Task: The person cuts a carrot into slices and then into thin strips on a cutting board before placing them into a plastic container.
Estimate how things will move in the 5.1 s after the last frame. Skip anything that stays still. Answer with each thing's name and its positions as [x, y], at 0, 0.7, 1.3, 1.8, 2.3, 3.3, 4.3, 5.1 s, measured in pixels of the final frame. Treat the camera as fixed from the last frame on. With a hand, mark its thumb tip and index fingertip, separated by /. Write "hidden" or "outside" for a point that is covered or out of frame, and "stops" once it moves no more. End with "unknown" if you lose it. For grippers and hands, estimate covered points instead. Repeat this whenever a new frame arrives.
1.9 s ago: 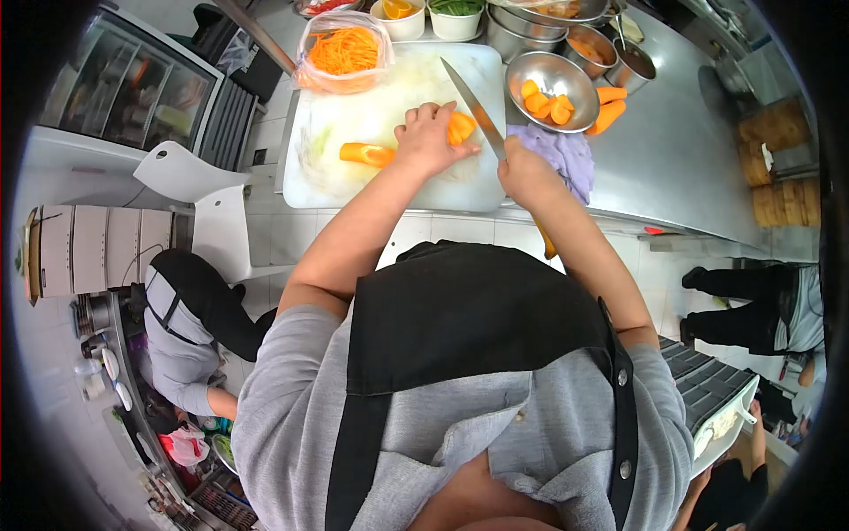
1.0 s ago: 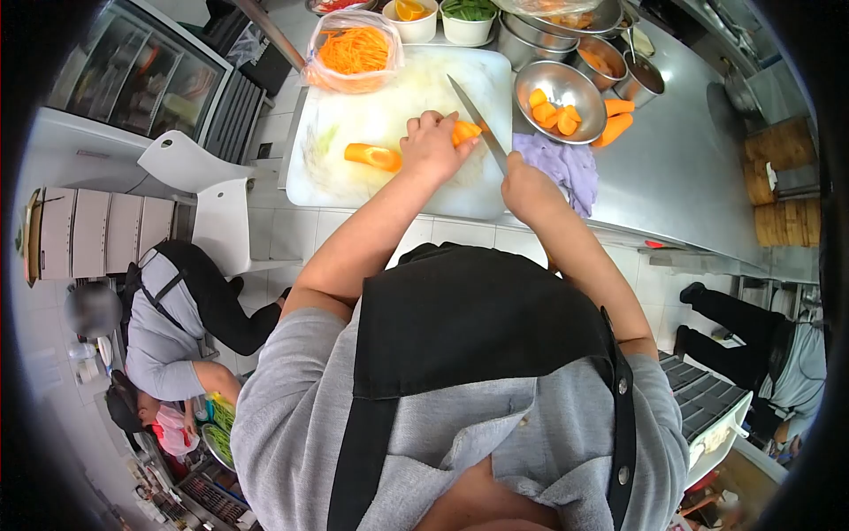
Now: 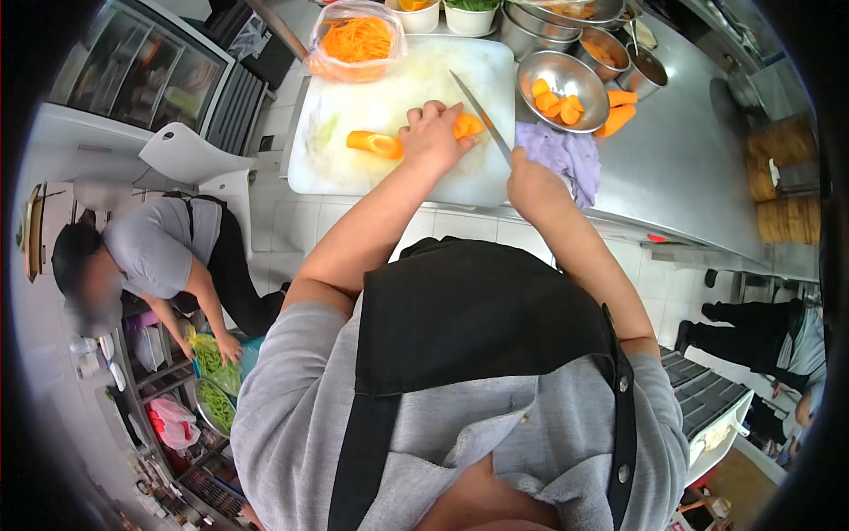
carrot slices: [466, 126] [461, 126] [464, 124] [462, 126] [452, 130] [444, 135] [461, 127] [463, 130]
left hand: [473, 144]/[458, 106] [467, 141]/[449, 105] [464, 144]/[452, 111] [472, 149]/[449, 107] [452, 163]/[428, 105] [430, 169]/[415, 120] [470, 142]/[455, 102] [471, 147]/[460, 119]

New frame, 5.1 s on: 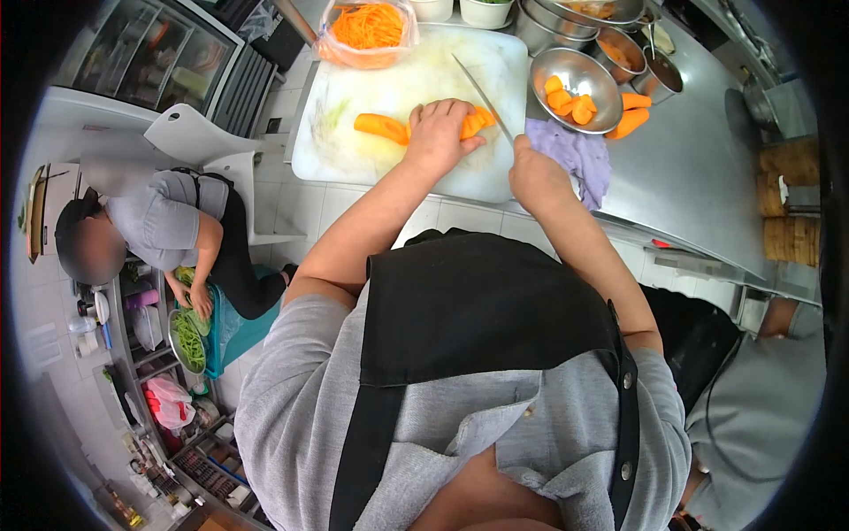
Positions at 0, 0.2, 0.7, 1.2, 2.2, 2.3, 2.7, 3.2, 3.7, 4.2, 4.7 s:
kitchen knife: [495, 112] [495, 112] [493, 110] [476, 113] [411, 152] [412, 151] [411, 152] [422, 164] [423, 164] [412, 149] [415, 146]
carrot slices: [472, 123] [473, 123] [447, 131] stops
uncut carrot piece: [382, 127] [382, 127] [386, 129] [380, 136] [388, 147] [388, 147] [388, 147] [388, 147] [388, 147] [391, 149] [406, 141]
left hand: [479, 141]/[469, 112] [478, 131]/[467, 102] [373, 138]/[382, 116] [372, 143]/[378, 127] [404, 193]/[405, 176] [408, 196]/[409, 180] [401, 190]/[398, 187] outside outside [378, 158]/[377, 144] [394, 148]/[390, 131]

